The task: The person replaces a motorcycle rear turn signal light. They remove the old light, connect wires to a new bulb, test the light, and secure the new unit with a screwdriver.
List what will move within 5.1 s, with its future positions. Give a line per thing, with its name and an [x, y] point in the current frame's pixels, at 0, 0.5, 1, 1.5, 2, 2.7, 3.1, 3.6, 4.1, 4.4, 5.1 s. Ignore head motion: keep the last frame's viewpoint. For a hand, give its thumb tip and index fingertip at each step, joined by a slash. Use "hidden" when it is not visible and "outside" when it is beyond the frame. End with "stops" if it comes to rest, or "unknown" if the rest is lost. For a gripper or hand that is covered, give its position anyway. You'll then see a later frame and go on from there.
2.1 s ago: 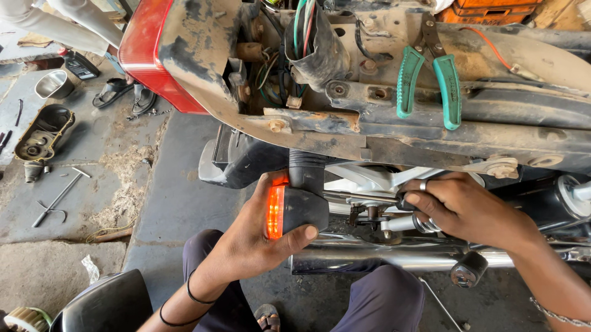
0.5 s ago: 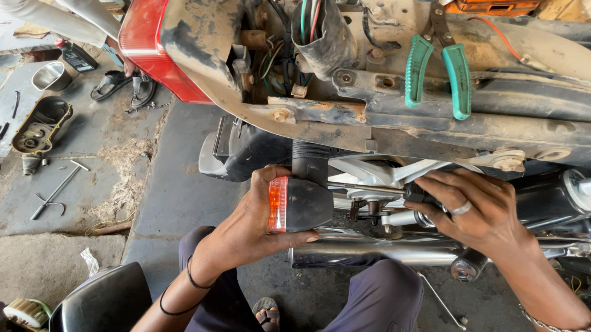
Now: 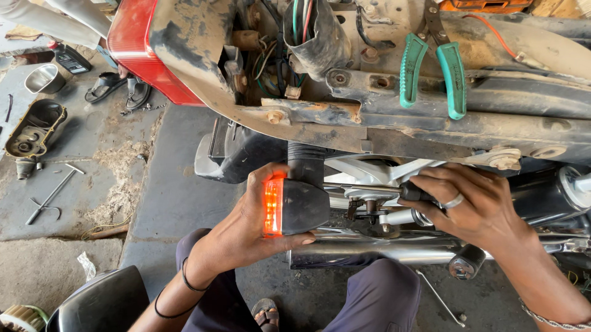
green-handled screwdriver: [403, 191] [404, 192] [402, 193] [401, 193] [416, 194] [457, 189] [476, 187] [492, 192] [508, 192] [517, 191] [529, 194]
clear turn signal lens: [273, 206] [274, 210] [271, 209] [268, 211] [288, 206] [321, 206] [334, 209] [345, 213] [354, 211] [360, 208] [365, 208]
left hand: [307, 244]/[276, 166] [306, 248]/[258, 168] [302, 247]/[266, 165] [300, 252]/[275, 174] [322, 248]/[296, 169] [342, 255]/[329, 171] [356, 257]/[341, 175] [365, 259]/[350, 177] [374, 259]/[363, 173] [379, 261]/[363, 172] [382, 254]/[364, 166]
right hand: [411, 203]/[420, 178] [412, 203]/[420, 178] [414, 212]/[417, 175] [409, 208]/[415, 178] [417, 205]/[432, 179] [462, 196]/[460, 172] [478, 194]/[479, 169] [486, 198]/[504, 176] [504, 196]/[527, 177] [513, 190]/[525, 174] [529, 196]/[537, 181]

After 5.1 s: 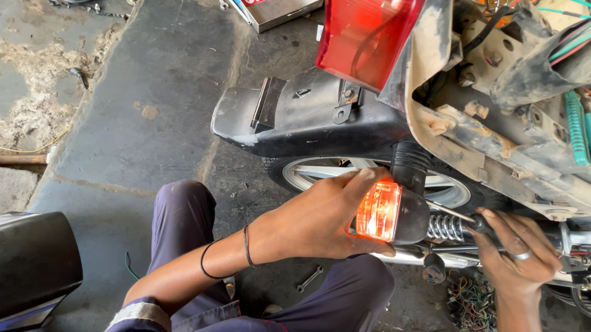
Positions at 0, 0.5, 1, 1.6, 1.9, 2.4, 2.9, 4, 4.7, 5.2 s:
green-handled screwdriver: [477, 221] [474, 222] [465, 222] [438, 217] [430, 219] [427, 215] [419, 210] [417, 211] [437, 204] [442, 175]
clear turn signal lens: [379, 211] [377, 210] [373, 215] [333, 209] [332, 209] [329, 208] [321, 213] [311, 209] [352, 196] [385, 185]
left hand: [386, 256]/[387, 172] [385, 259]/[385, 175] [384, 261]/[391, 178] [353, 244]/[367, 182] [353, 242]/[364, 181] [348, 245]/[361, 181] [338, 249]/[353, 184] [331, 243]/[343, 180] [368, 230]/[382, 171] [406, 223]/[412, 157]
right hand: [475, 223]/[486, 214] [472, 225]/[482, 215] [466, 226]/[478, 218] [438, 220]/[447, 207] [426, 230]/[438, 206] [426, 223]/[446, 207] [416, 223]/[429, 200] [412, 225]/[432, 204] [423, 205]/[429, 181] [442, 208]/[454, 191]

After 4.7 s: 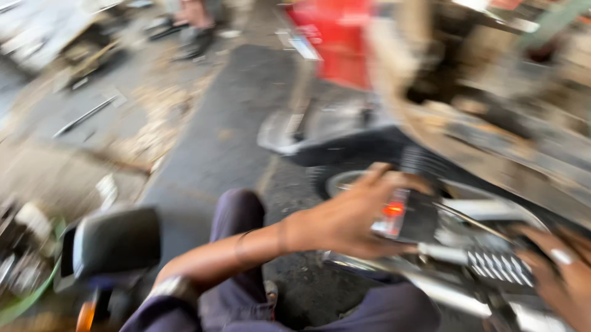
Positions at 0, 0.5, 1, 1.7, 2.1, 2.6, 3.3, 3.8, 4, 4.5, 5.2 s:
green-handled screwdriver: [511, 241] [527, 211] outside [481, 256] [452, 215] [462, 224] [444, 223] [427, 215] [425, 214] [439, 216] [445, 188]
clear turn signal lens: [392, 215] [431, 207] [328, 196] [292, 189] hidden hidden hidden [249, 215] [250, 209] [254, 196] [268, 153]
left hand: [410, 254]/[426, 190] [456, 251]/[465, 178] [359, 232]/[371, 174] [319, 217]/[321, 170] [305, 172]/[310, 153] [302, 189]/[293, 175] [286, 189]/[277, 176] [273, 186]/[264, 172] [266, 178]/[258, 166] [286, 162]/[283, 147] [296, 109]/[305, 106]
right hand: [492, 240]/[499, 211] [529, 251]/[546, 232] outside [517, 271]/[570, 312] [512, 250]/[554, 240] [495, 238]/[550, 240] [463, 231]/[513, 230] [449, 229]/[498, 228] [454, 236]/[503, 235] [488, 225]/[535, 223] [492, 212]/[526, 205]

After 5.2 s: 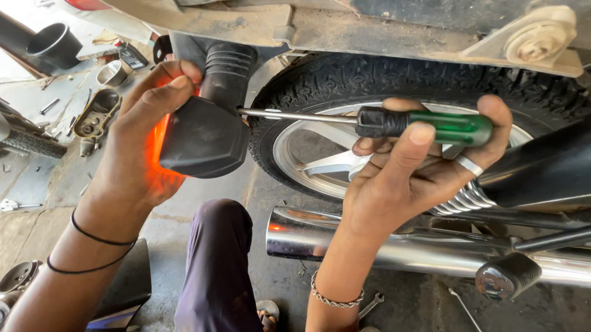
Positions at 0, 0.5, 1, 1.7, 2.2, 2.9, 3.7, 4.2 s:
green-handled screwdriver: [369, 122] [455, 136] [443, 140] [546, 189] outside [426, 221] outside outside
clear turn signal lens: [161, 140] [173, 128] [174, 122] [268, 137] [337, 143] [310, 158] [292, 146] [292, 144]
left hand: [174, 85]/[189, 81] [215, 190]/[201, 82] [191, 178]/[200, 82] [294, 187]/[274, 95] [361, 179]/[336, 101] [339, 219]/[306, 106] [308, 224]/[300, 107] [295, 231]/[301, 106]
right hand: [425, 128]/[489, 111] [520, 158]/[580, 145] [510, 150]/[556, 130] outside unknown

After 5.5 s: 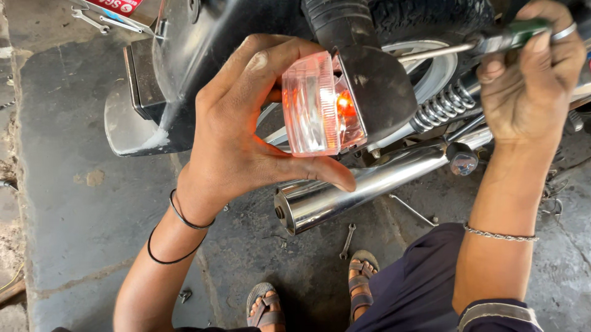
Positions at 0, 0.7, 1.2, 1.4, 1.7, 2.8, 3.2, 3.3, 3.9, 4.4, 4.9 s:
green-handled screwdriver: [480, 45] [483, 43] [496, 41] [497, 37] [485, 40] [479, 66] [482, 46] [482, 44] [471, 48] [465, 35] [452, 39]
clear turn signal lens: [310, 105] [307, 109] [306, 107] [305, 104] [303, 104] [302, 110] [300, 107] [299, 107] [294, 113] [297, 118] [290, 111]
left hand: [350, 186]/[311, 54] [351, 194]/[308, 53] [350, 190]/[308, 53] [345, 191]/[305, 49] [343, 193]/[304, 48] [347, 186]/[306, 54] [343, 185]/[302, 50] [341, 184]/[299, 50] [334, 175]/[296, 54] [342, 177]/[299, 56] [343, 176]/[287, 46]
right hand: [534, 36]/[520, 41] [545, 42]/[523, 43] [568, 36]/[522, 50] [574, 46]/[527, 60] [567, 48]/[522, 62] [555, 65]/[517, 88] [538, 55]/[520, 64] [536, 54]/[521, 62] [538, 39]/[508, 89] [543, 34]/[516, 48] [522, 26]/[490, 33]

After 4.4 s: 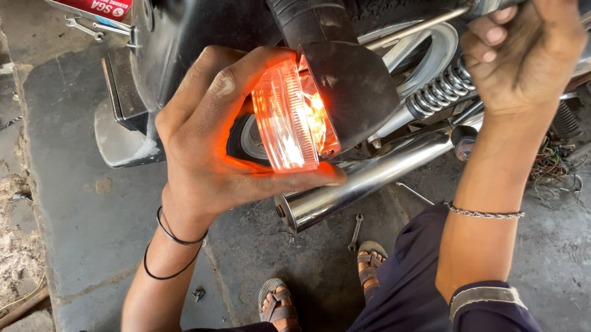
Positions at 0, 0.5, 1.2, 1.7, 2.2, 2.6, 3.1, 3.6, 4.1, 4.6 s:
green-handled screwdriver: [466, 10] [452, 15] [428, 15] [439, 11] [439, 10] [434, 10] [407, 29] [362, 59] [361, 77] [349, 60]
clear turn signal lens: [284, 116] [276, 110] [263, 111] [272, 104] [276, 101] [289, 100] [254, 107] [145, 155] [96, 182] [102, 196]
left hand: [338, 173]/[280, 52] [338, 172]/[267, 42] [325, 163]/[262, 44] [329, 186]/[274, 32] [342, 169]/[274, 31] [357, 125]/[285, 32] [323, 130]/[262, 40] [235, 183]/[212, 74] [196, 207]/[154, 93] [202, 214]/[153, 101]
right hand: [552, 1]/[523, 19] outside/[493, 5] outside/[471, 1] outside outside outside/[476, 4] [467, 18]/outside [423, 51]/[444, 23] [412, 76]/[440, 51] [405, 48]/[421, 23]

